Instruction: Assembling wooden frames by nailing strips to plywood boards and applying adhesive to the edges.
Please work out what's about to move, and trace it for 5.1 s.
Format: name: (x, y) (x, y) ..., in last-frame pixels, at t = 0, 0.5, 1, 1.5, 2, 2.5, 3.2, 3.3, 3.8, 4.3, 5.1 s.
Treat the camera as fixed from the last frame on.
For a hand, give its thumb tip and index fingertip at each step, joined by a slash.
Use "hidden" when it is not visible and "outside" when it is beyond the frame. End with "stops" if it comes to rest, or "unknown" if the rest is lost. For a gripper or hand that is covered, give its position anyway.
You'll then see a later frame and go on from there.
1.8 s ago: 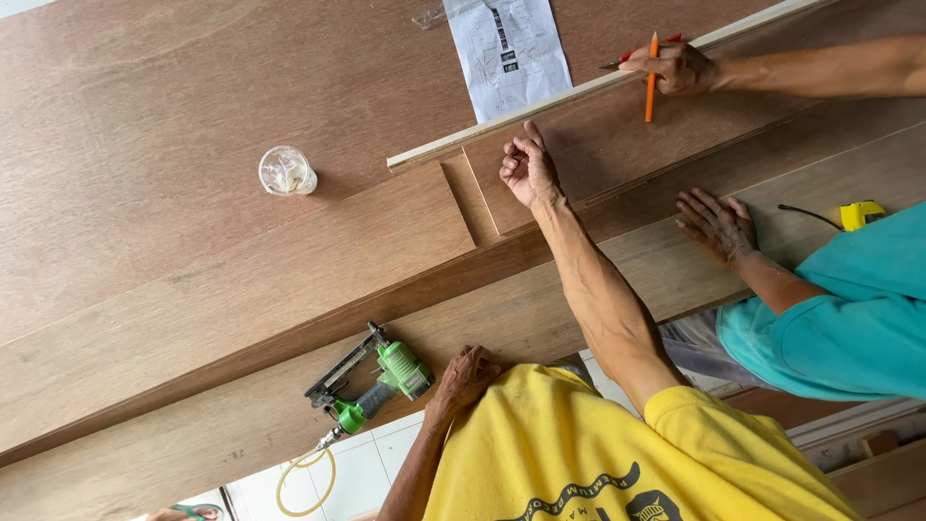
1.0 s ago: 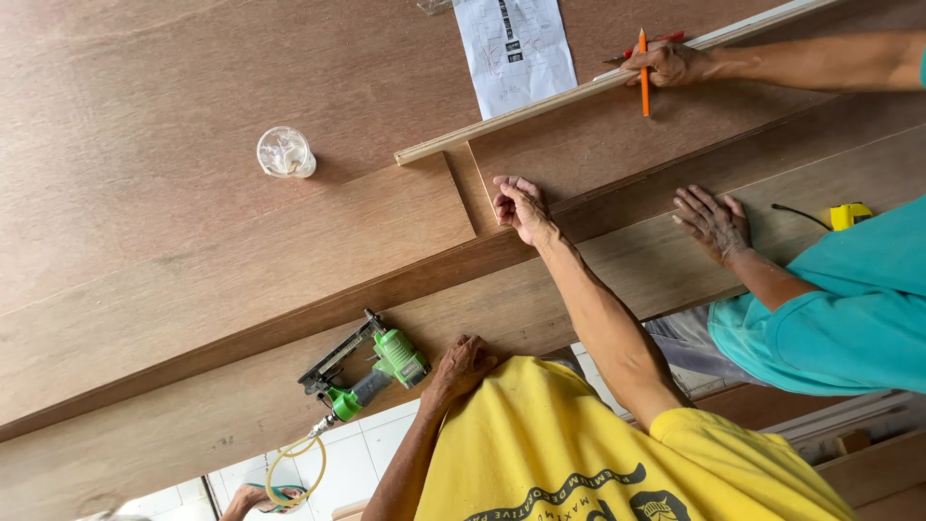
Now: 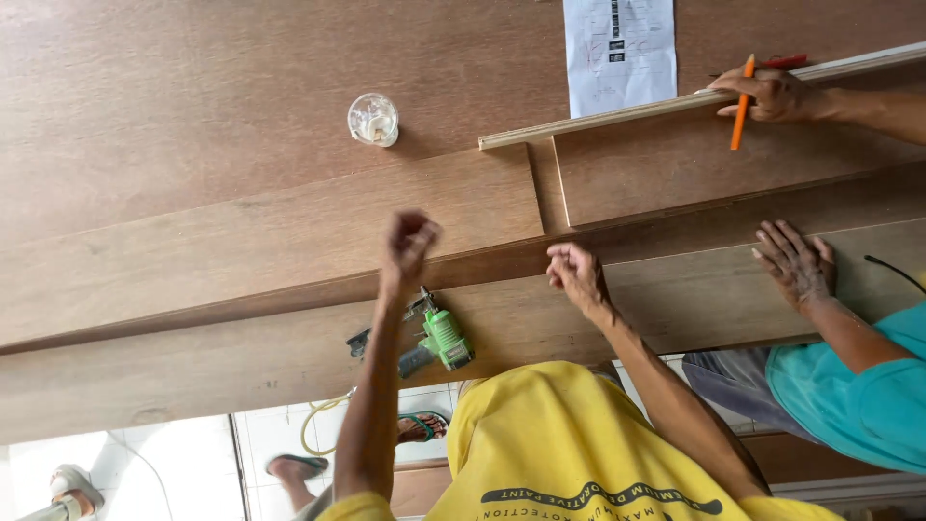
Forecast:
clear plastic cup of white glue: (373, 120) (372, 110) (391, 149) (461, 246) (472, 271) (477, 295) (486, 293) (489, 290) (493, 280) stops
small flat wooden glue stick: hidden hidden hidden (449, 262) (471, 272) (475, 278) (481, 289) (485, 282) (486, 277) (490, 273) (496, 274)
left hand: (437, 225)/(430, 218) (404, 122)/(343, 94) (429, 152)/(374, 126) (491, 264)/(454, 213) (493, 277)/(466, 236) (504, 296)/(481, 258) (506, 294)/(482, 253) (510, 290)/(488, 252) (514, 285)/(491, 245) (507, 281)/(486, 239) (494, 276)/(484, 244)
right hand: (553, 259)/(548, 253) (583, 321)/(577, 312) (545, 276)/(537, 265) (455, 293)/(453, 269) (488, 279)/(484, 276) (490, 287)/(484, 288) (511, 298)/(507, 305) (501, 287)/(503, 296) (500, 287)/(498, 291) (516, 287)/(510, 289) (506, 272)/(504, 278)

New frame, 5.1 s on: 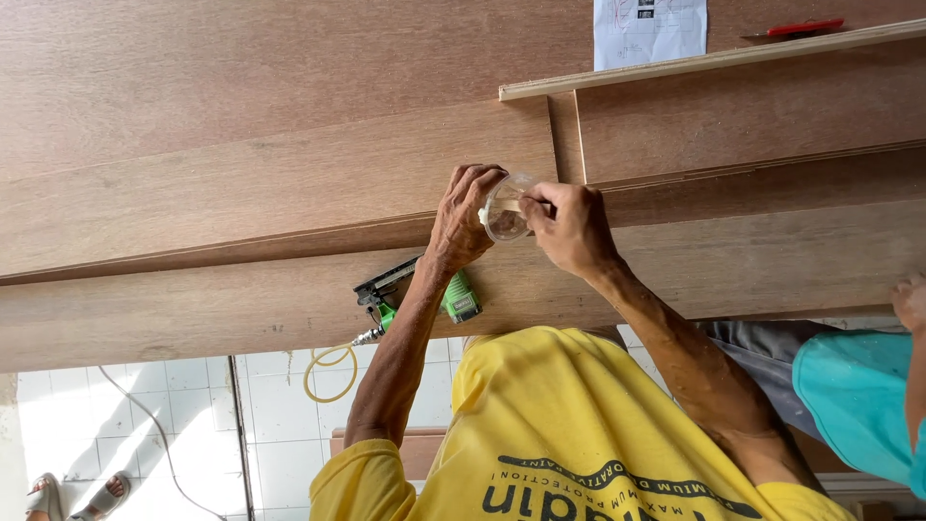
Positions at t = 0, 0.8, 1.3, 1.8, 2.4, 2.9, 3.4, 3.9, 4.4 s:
clear plastic cup of white glue: (511, 207) (498, 215) (511, 215) (461, 111) (436, 60) stops
small flat wooden glue stick: (515, 205) (513, 206) (512, 207) (595, 184) (642, 220) (655, 190) (646, 189) (677, 179) (733, 172)
long pale wooden strip: (716, 59) (716, 59) (716, 59) (716, 59) (716, 59) (711, 36) (726, 30) stops
short rectangular plywood board: (767, 111) (767, 111) (767, 111) (767, 111) (767, 111) (767, 111) (767, 111) (798, 86) (842, 88)
left hand: (513, 211)/(506, 171) (504, 227)/(512, 185) (508, 232)/(519, 183) (482, 142)/(446, 90) (459, 77)/(448, 67) (558, 59)/(541, 71) (567, 98)/(561, 81) (589, 88)/(582, 93) (636, 157)/(621, 111)
right hand: (526, 204)/(523, 211) (502, 210)/(498, 214) (525, 200)/(522, 202) (618, 199)/(612, 195) (639, 241)/(637, 239) (653, 208)/(648, 208) (643, 204)/(636, 205) (663, 189)/(664, 175) (717, 180)/(717, 172)

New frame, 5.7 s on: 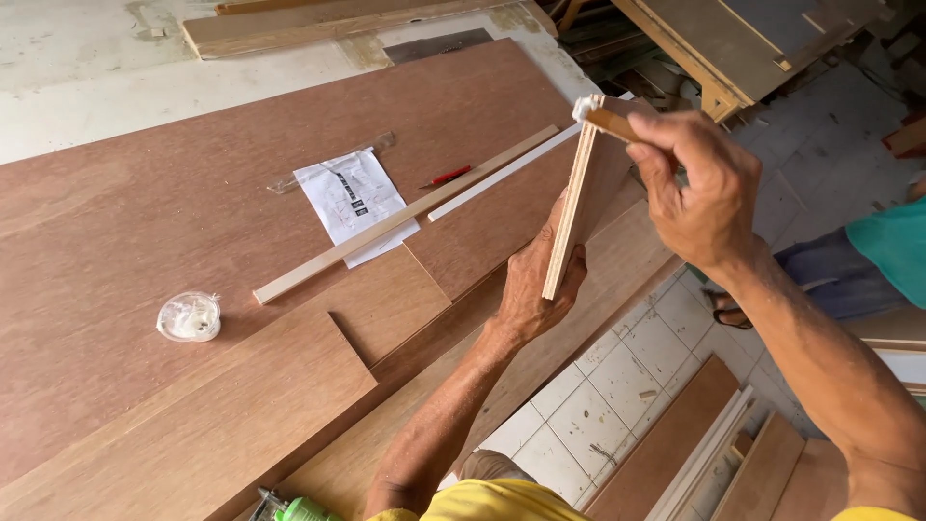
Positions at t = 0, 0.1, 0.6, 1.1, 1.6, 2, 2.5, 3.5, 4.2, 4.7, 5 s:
small flat wooden glue stick: (609, 122) (612, 146) (663, 136) (686, 133) (657, 186) (642, 264) (648, 172) (618, 275) (562, 244) (544, 258) (671, 342)
short rectangular plywood board: (593, 188) (593, 187) (609, 192) (613, 199) (629, 197) (626, 183) (630, 166) (629, 155) (492, 230) (481, 213) (481, 213)
left hand: (574, 255)/(564, 190) (573, 255)/(564, 192) (589, 267)/(584, 208) (599, 274)/(601, 215) (609, 270)/(617, 210) (608, 264)/(612, 200) (606, 245)/(609, 189) (608, 226)/(609, 178) (446, 330)/(438, 322) (414, 320)/(413, 310) (521, 363)/(527, 343)
right hand: (632, 139)/(639, 121) (648, 164)/(643, 140) (705, 141)/(707, 122) (727, 152)/(726, 123) (719, 196)/(695, 167) (690, 274)/(670, 254) (698, 191)/(687, 157) (668, 283)/(647, 263) (554, 258)/(546, 257) (549, 273)/(549, 274) (671, 355)/(669, 358)

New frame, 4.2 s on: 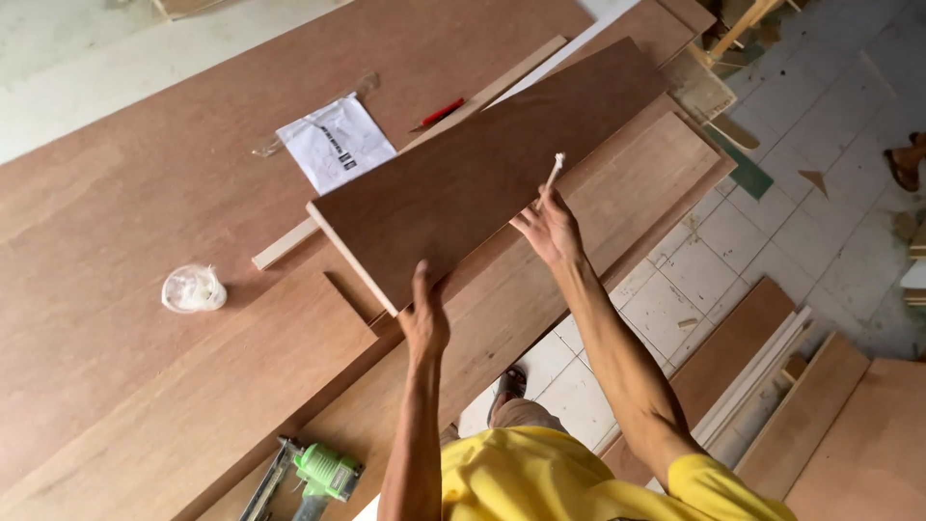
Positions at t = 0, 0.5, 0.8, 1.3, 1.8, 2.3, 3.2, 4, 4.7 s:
small flat wooden glue stick: (553, 175) (537, 193) (687, 272) (819, 305) outside outside outside outside outside
short rectangular plywood board: (492, 166) (482, 148) (482, 148) (482, 148) (482, 148) hidden hidden hidden hidden
left hand: (423, 280)/(419, 272) (402, 271)/(405, 260) (523, 305)/(529, 284) (695, 248)/(688, 248) (891, 187)/(873, 192) outside outside outside outside
right hand: (545, 191)/(537, 192) (543, 209)/(543, 210) (686, 285)/(683, 289) (797, 314)/(799, 310) (925, 305)/(924, 303) outside outside outside outside

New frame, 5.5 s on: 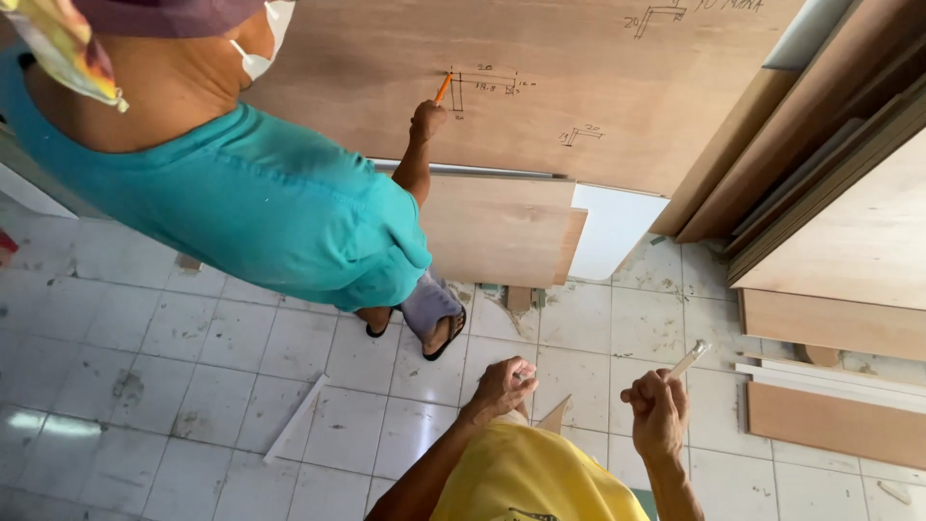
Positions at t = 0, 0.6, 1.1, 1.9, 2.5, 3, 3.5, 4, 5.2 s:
small flat wooden glue stick: (686, 362) outside (712, 519) (693, 520) (708, 518) (726, 475) (752, 435) (738, 386) (704, 357)
left hand: (534, 382)/(532, 373) (525, 482)/(523, 474) (443, 504)/(445, 501) (454, 502)/(454, 495) (465, 491)/(463, 484) (480, 455)/(475, 452) (498, 390)/(502, 391) (482, 363)/(483, 361) (484, 374)/(487, 376)
right hand: (646, 376)/(654, 398) (677, 519)/outside (660, 519)/outside outside (655, 514)/outside (672, 474)/(684, 484) (693, 427)/(707, 438) (679, 387)/(695, 396) (653, 362)/(664, 372)

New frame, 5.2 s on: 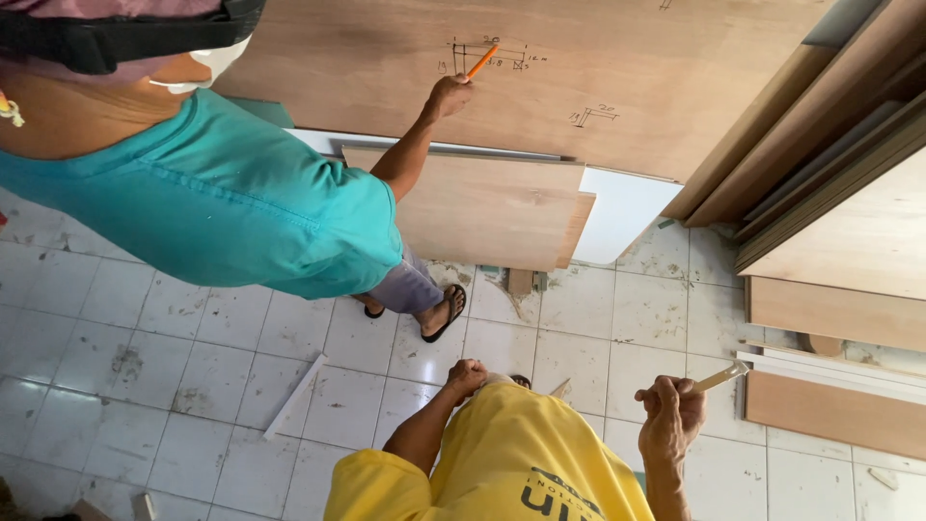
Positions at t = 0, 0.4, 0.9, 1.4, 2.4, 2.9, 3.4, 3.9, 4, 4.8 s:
small flat wooden glue stick: (719, 378) (728, 390) (790, 450) outside outside outside outside outside hidden outside
left hand: (484, 375)/(488, 375) (484, 376)/(491, 376) (518, 377)/(519, 379) (676, 371)/(664, 366) unknown
right hand: (664, 379)/(676, 391) (670, 390)/(684, 403) (732, 434)/(742, 450) outside outside outside outside outside outside outside

